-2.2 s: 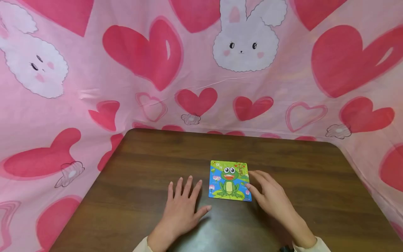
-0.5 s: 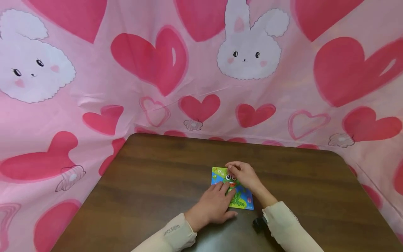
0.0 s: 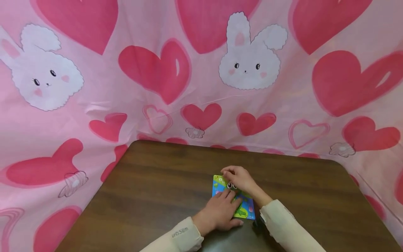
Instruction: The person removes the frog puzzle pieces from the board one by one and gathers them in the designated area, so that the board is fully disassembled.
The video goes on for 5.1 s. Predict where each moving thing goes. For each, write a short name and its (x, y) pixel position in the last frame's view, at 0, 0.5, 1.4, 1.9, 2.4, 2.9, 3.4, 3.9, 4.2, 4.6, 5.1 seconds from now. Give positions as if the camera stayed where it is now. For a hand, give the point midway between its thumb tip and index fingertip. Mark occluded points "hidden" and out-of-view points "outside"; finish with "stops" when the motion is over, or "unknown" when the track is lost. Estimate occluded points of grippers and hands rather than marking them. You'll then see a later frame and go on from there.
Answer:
green and blue corner puzzle piece: (219, 181) (219, 181) (219, 181) (219, 181) (219, 181) (219, 181) (219, 181) (220, 182) (222, 181) (231, 175) (244, 174)
right hand: (223, 174) (221, 174) (217, 174) (217, 174) (216, 175) (217, 176) (219, 179) (220, 180) (220, 176) (229, 170) (242, 169)

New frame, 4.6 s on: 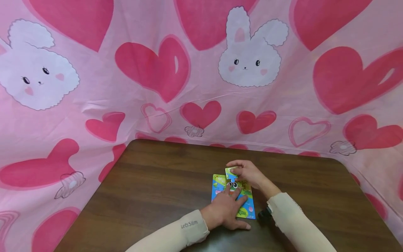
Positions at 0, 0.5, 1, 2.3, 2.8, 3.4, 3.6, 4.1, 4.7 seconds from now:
green and blue corner puzzle piece: (231, 174) (244, 173) (260, 175) (272, 183) stops
right hand: (229, 170) (242, 168) (258, 170) (274, 179) (278, 179) (281, 176) (282, 175) (277, 171) (260, 166)

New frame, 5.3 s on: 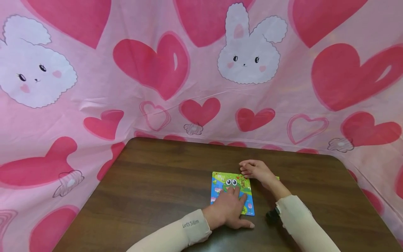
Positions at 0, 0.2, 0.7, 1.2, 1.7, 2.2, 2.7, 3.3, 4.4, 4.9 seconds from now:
right hand: (242, 166) (239, 166) (234, 166) (231, 167) (228, 170) (225, 170) (226, 170) (224, 170) (227, 175) (227, 175)

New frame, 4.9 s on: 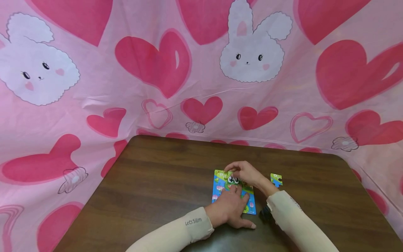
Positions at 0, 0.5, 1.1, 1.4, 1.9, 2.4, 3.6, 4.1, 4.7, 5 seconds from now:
puzzle piece with frog eyes: (234, 177) (241, 172) (257, 171) (265, 171) (281, 173) (296, 179) (299, 182) stops
right hand: (229, 174) (238, 165) (253, 164) (260, 164) (276, 166) (290, 172) (297, 177) (301, 175) (303, 170) (297, 165)

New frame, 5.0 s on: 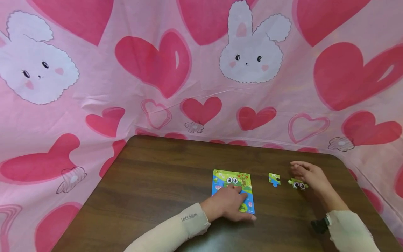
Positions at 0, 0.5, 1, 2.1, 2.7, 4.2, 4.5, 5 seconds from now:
green corner puzzle piece with tree: (244, 180) (244, 180) (244, 180) (244, 180) (244, 180) (247, 175) (254, 171) (265, 169)
right hand: (295, 165) (281, 161) (260, 162) (244, 168) (242, 170) (247, 170) (254, 167) (265, 163)

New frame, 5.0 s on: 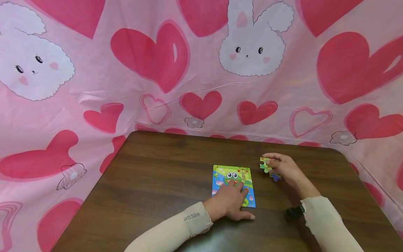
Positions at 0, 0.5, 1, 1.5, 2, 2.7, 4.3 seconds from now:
green corner puzzle piece with tree: (266, 165) (282, 166) (300, 169) (313, 176) (317, 180) stops
right hand: (266, 159) (282, 160) (298, 163) (313, 169) (316, 174) (321, 175) (317, 167)

